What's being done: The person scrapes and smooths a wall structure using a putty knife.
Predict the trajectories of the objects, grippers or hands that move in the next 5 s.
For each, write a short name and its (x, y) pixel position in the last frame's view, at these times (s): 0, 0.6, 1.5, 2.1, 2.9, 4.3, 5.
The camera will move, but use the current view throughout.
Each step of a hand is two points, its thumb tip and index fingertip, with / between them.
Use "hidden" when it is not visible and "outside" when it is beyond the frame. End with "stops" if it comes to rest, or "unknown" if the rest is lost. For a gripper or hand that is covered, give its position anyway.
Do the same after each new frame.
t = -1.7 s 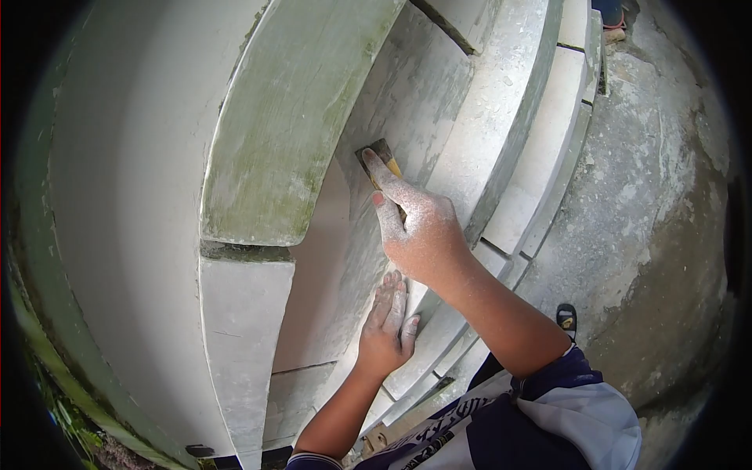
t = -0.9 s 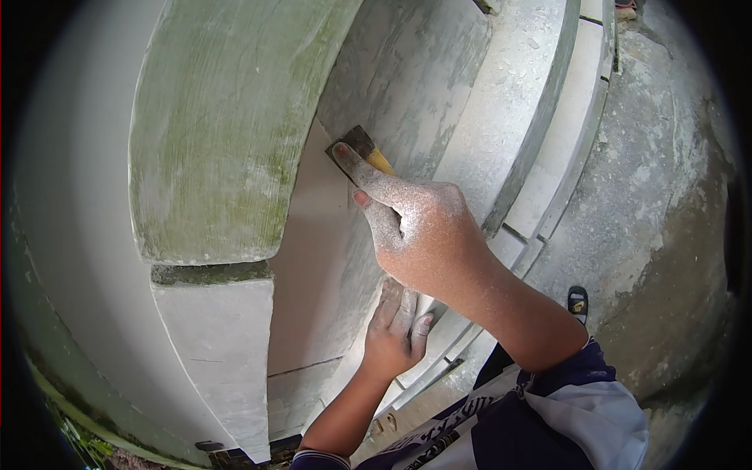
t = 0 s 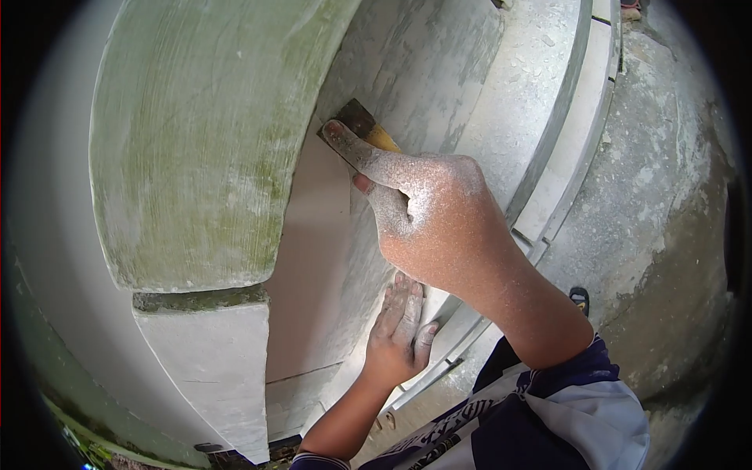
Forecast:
putty knife with yellow-stained blade: (378, 139) (385, 139) (454, 305) (425, 344) (370, 367) (290, 441) (145, 365)
curled gray sandpaper sheet: hidden hidden hidden hidden (386, 371) (453, 259) (362, 174)
left hand: (433, 327)/(419, 286) (432, 325)/(417, 283) (426, 334)/(416, 301) (384, 387)/(365, 363) (386, 398)/(386, 351) (307, 466)/(263, 424) (176, 390)/(158, 353)
right hand: (380, 193)/(359, 164) (382, 190)/(371, 165) (442, 317)/(446, 272) (420, 354)/(418, 321) (388, 385)/(390, 374) (446, 287)/(457, 267) (340, 181)/(352, 139)

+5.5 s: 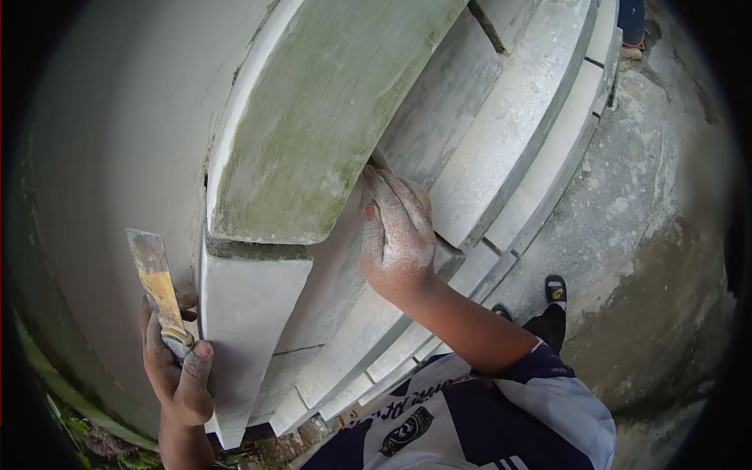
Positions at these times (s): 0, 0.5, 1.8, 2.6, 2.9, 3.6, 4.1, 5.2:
putty knife with yellow-stained blade: (169, 315) (168, 316) (183, 328) (377, 332) (398, 308) (405, 299) stops
curled gray sandpaper sheet: (377, 164) (381, 150) (409, 119) (421, 95) (412, 96) (407, 102) (408, 109) (416, 79)
left hand: (200, 344)/(185, 303) (200, 347)/(185, 299) (211, 358)/(195, 309) (381, 358)/(369, 322) (402, 322)/(382, 283) (400, 321)/(388, 274) stops
right hand: (376, 215)/(375, 171) (375, 196)/(371, 166) (382, 152)/(375, 129) (400, 132)/(392, 110) (398, 135)/(391, 118) (397, 138)/(380, 118) (404, 142)/(388, 125) (386, 132)/(379, 123)

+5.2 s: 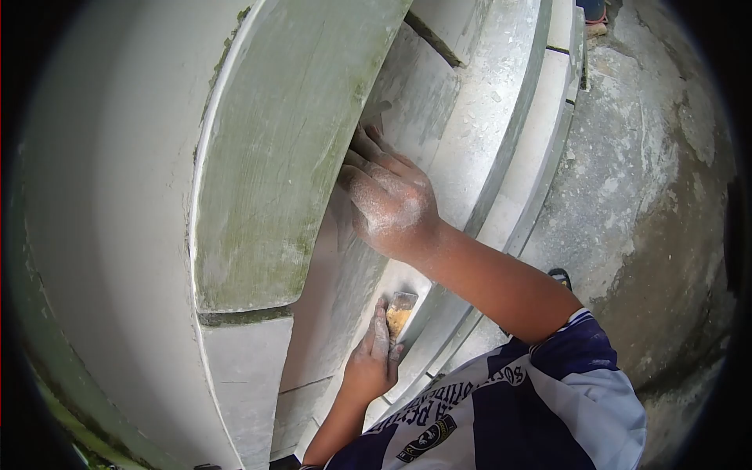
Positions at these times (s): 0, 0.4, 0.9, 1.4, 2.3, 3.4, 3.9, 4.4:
curled gray sandpaper sheet: (367, 121) (412, 33) (413, 33) (399, 76) (384, 146) (424, 38) (410, 98) (373, 167)
right hand: (346, 181)/(338, 174) (410, 70)/(407, 52) (419, 82)/(416, 63) (401, 121)/(391, 102) (385, 187)/(379, 178) (432, 79)/(429, 56) (407, 131)/(403, 112) (368, 222)/(357, 217)

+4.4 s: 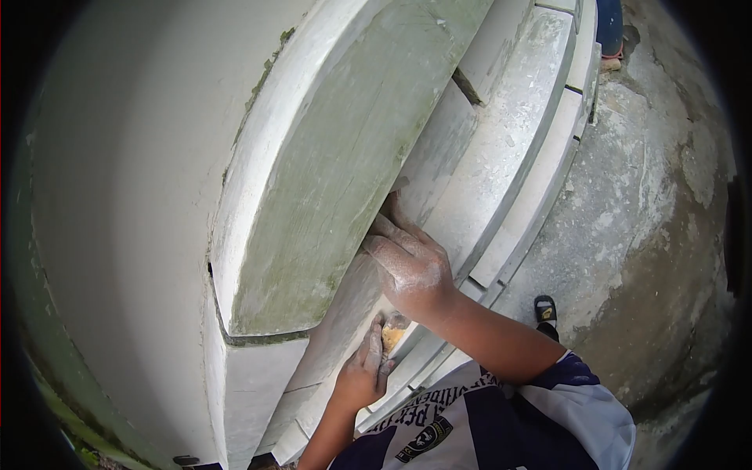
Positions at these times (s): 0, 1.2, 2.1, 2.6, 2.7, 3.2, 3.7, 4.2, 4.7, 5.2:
putty knife with yellow-stained blade: (390, 341) (390, 340) (390, 341) (390, 341) (389, 341) (390, 342) (390, 341) (389, 341) (390, 340) (362, 359)
curled gray sandpaper sheet: (389, 200) (437, 106) (376, 220) (375, 237) (372, 231) (388, 211) (431, 131) (435, 119) (392, 258) (390, 354)
left hand: (389, 363)/(374, 323) (389, 363)/(375, 320) (391, 363)/(376, 323) (390, 363)/(374, 323) (391, 363)/(375, 322) (391, 364)/(374, 323) (391, 364)/(376, 322) (391, 364)/(374, 322) (388, 366)/(375, 326) (383, 382)/(348, 355)
right hand: (378, 250)/(370, 245) (405, 139)/(400, 129) (397, 242)/(395, 231) (391, 257)/(386, 248) (397, 247)/(394, 237) (386, 248)/(387, 236) (422, 170)/(427, 163) (425, 156)/(425, 140) (406, 277)/(411, 273) (397, 357)/(395, 348)

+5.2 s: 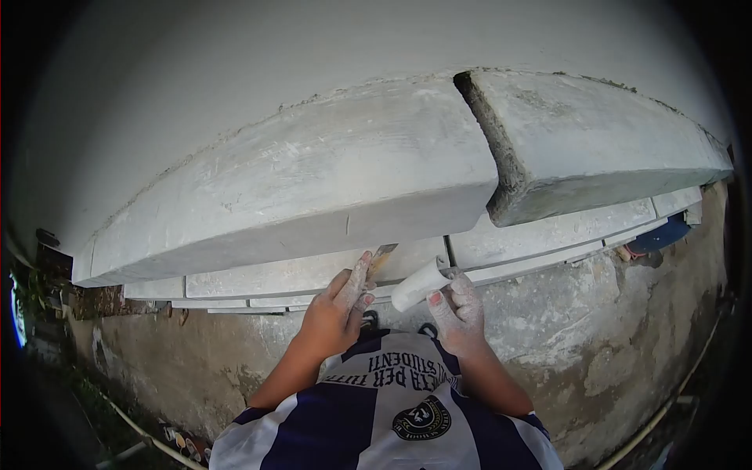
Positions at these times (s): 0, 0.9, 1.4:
putty knife with yellow-stained blade: (374, 268) (327, 282) (308, 297)
curled gray sandpaper sheet: (419, 286) (307, 317) (265, 317)
left hand: (370, 303)/(366, 254) (321, 329)/(326, 305) (272, 322)/(265, 288)
right hand: (430, 293)/(426, 284) (322, 288)/(327, 274) (299, 286)/(301, 270)

